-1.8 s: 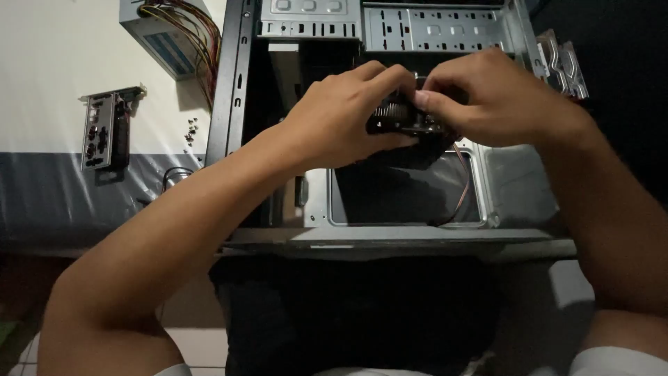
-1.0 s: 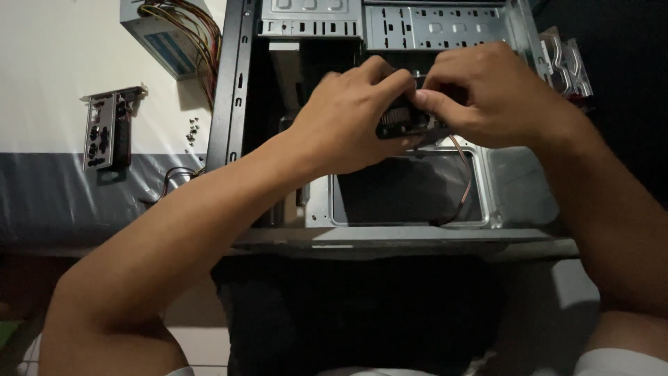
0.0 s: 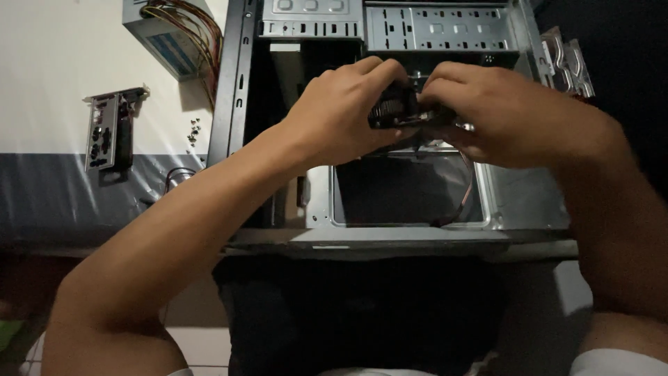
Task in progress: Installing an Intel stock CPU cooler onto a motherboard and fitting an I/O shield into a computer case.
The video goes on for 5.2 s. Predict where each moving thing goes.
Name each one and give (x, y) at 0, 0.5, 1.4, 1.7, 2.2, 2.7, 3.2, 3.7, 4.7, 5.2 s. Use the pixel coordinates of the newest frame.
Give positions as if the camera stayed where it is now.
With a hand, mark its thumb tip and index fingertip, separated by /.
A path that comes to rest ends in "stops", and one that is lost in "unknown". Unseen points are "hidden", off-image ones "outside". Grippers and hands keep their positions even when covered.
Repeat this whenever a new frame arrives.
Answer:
motherboard with Intel CPU cooler: (397, 117) (395, 115) (385, 121) (377, 126) stops
left hand: (407, 135)/(402, 82) (404, 129)/(411, 74) (379, 128)/(408, 92) (398, 100)/(396, 99) (397, 96)/(396, 99) (401, 98)/(399, 102) (398, 93)/(388, 100) (393, 87)/(384, 98) (393, 86)/(389, 95) (393, 95)/(390, 98)
right hand: (448, 141)/(423, 113) (432, 130)/(424, 110) (414, 134)/(410, 118) (413, 135)/(407, 117) (417, 136)/(405, 111) (412, 136)/(419, 125) (413, 127)/(408, 114) (394, 138)/(414, 118) (381, 143)/(411, 115) (384, 140)/(411, 115)

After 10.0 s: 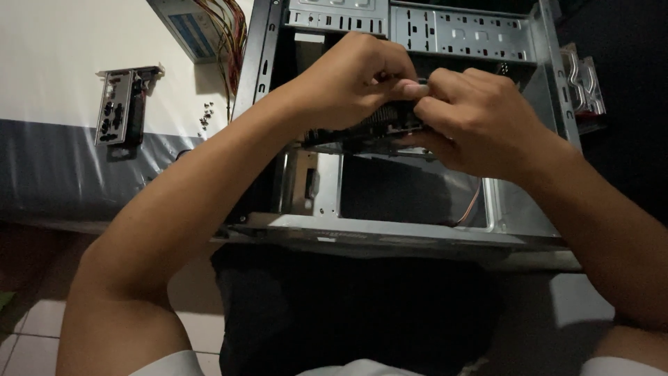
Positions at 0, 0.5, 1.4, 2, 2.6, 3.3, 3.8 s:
motherboard with Intel CPU cooler: (389, 120) (392, 120) (417, 118) (401, 140) (423, 170) (450, 220) (431, 232)
left hand: (421, 92)/(408, 97) (424, 94)/(416, 102) (398, 141)/(425, 81) (406, 152)/(411, 81) (416, 140)/(420, 131) (440, 247)/(449, 239) (364, 270)/(379, 245)
right hand: (403, 140)/(428, 116) (403, 138)/(428, 115) (447, 86)/(462, 117) (436, 101)/(430, 80) (455, 160)/(451, 153) (482, 257)/(473, 244) (453, 255)/(450, 263)

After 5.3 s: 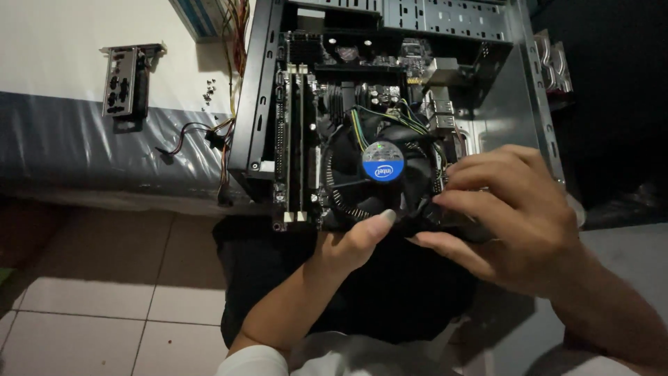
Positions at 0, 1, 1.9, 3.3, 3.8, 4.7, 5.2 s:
left hand: (392, 209)/(393, 168) (405, 177)/(407, 143) (374, 161)/(397, 162) (418, 201)/(420, 176) (403, 200)/(407, 166) (399, 186)/(403, 176) (408, 180)/(399, 143)
right hand: (413, 241)/(443, 203) (426, 199)/(442, 175) (414, 188)/(415, 166) (431, 193)/(438, 186) (433, 182)/(439, 178) (421, 217)/(434, 180) (433, 187)/(438, 179)

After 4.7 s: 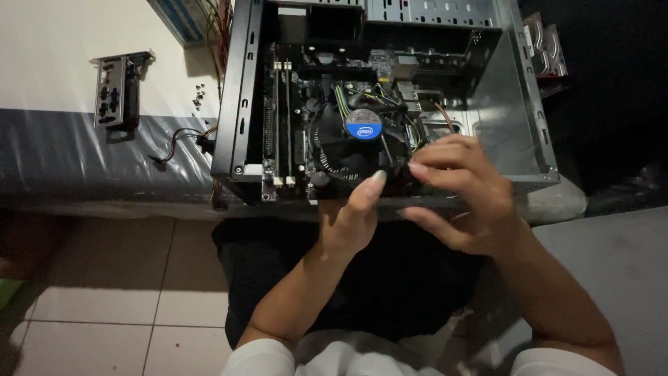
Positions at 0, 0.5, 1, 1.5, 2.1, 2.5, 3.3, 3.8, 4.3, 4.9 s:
motherboard with Intel CPU cooler: (350, 120) (348, 120) (349, 119) (356, 112) (352, 107) (349, 113) (346, 119) (348, 115) (345, 115) (340, 113)
left hand: (385, 181)/(387, 171) (392, 175)/(382, 137) (399, 172)/(396, 145) (378, 178)/(382, 178) (378, 185)/(381, 148) (381, 181)/(377, 147) (386, 155)/(391, 138) (380, 157)/(386, 140) (395, 168)/(393, 146) (388, 170)/(384, 156)
right hand: (407, 213)/(417, 174) (417, 181)/(421, 173) (412, 179)/(423, 174) (418, 203)/(428, 171) (407, 207)/(419, 187) (411, 183)/(421, 184) (399, 179)/(408, 168) (400, 182)/(406, 165) (418, 172)/(420, 163) (411, 164)/(414, 159)

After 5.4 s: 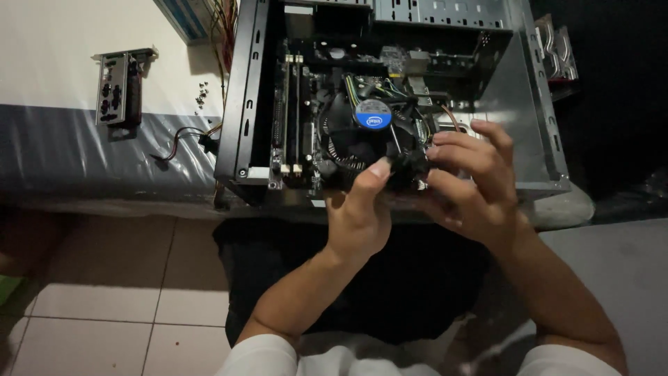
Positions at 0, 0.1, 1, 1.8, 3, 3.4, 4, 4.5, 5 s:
motherboard with Intel CPU cooler: (360, 115) (362, 112) (364, 104) (367, 103) (388, 131) (381, 104) (332, 59) (349, 91) (359, 102)
left hand: (387, 174)/(389, 164) (387, 174)/(391, 163) (386, 157)/(396, 141) (380, 166)/(386, 145) (275, 102)/(297, 98) (202, 87)/(297, 85) (293, 107)/(295, 106) (294, 119)/(298, 134) (328, 126)/(319, 122)
right hand: (409, 199)/(431, 178) (424, 184)/(424, 177) (400, 179)/(417, 151) (404, 176)/(442, 111) (431, 40)/(408, 26) (421, 39)/(409, 28) (397, 16)/(407, 39) (363, 42)/(400, 30) (352, 79)/(367, 52)

